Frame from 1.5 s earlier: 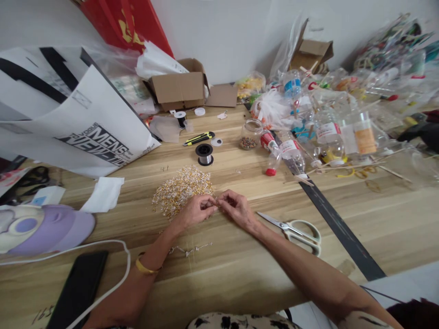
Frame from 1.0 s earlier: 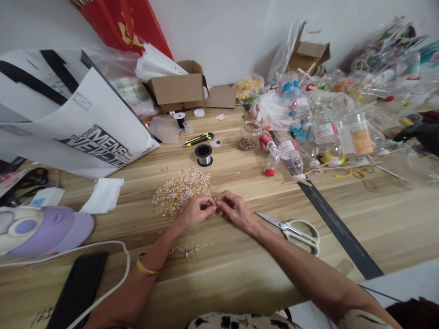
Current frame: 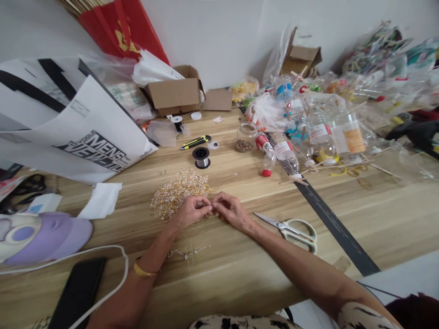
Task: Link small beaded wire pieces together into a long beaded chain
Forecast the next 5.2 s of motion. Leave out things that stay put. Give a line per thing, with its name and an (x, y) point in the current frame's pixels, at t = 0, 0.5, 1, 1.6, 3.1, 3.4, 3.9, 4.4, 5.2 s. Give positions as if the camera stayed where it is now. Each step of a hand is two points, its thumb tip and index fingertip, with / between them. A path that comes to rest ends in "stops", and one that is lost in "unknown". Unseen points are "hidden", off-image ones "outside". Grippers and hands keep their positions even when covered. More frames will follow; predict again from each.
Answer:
beaded wire chain: (211, 209) (209, 210) (206, 212) (204, 212) (204, 212) (203, 215) (206, 217) (206, 212) (201, 208)
left hand: (214, 209)/(211, 211) (215, 206)/(211, 208) (212, 203)/(208, 206) (209, 200)/(207, 202) (206, 207)/(201, 210) (207, 209)/(201, 211) (209, 221)/(205, 222) (205, 215)/(204, 217) (201, 205)/(200, 207)
right hand: (212, 204)/(214, 207) (213, 204)/(211, 204) (212, 208)/(210, 206) (213, 207)/(213, 209) (211, 219)/(209, 220) (210, 224)/(206, 224) (209, 213)/(197, 203) (207, 210)/(204, 209) (206, 204)/(209, 207)

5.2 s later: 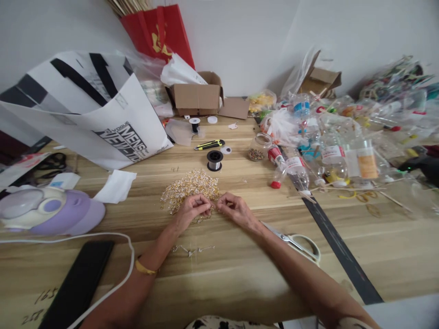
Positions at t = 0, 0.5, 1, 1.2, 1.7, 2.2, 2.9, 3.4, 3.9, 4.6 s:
left hand: (213, 205)/(211, 207) (216, 209)/(212, 211) (217, 210)/(212, 210) (218, 210)/(212, 209) (217, 208)/(213, 209) (219, 213)/(216, 214) (221, 213)/(217, 214) (219, 208)/(216, 212) stops
right hand: (217, 205)/(219, 208) (218, 207)/(220, 211) (221, 207)/(219, 208) (222, 209)/(216, 199) (219, 210)/(214, 211) (217, 212)/(214, 206) (222, 207)/(218, 209) stops

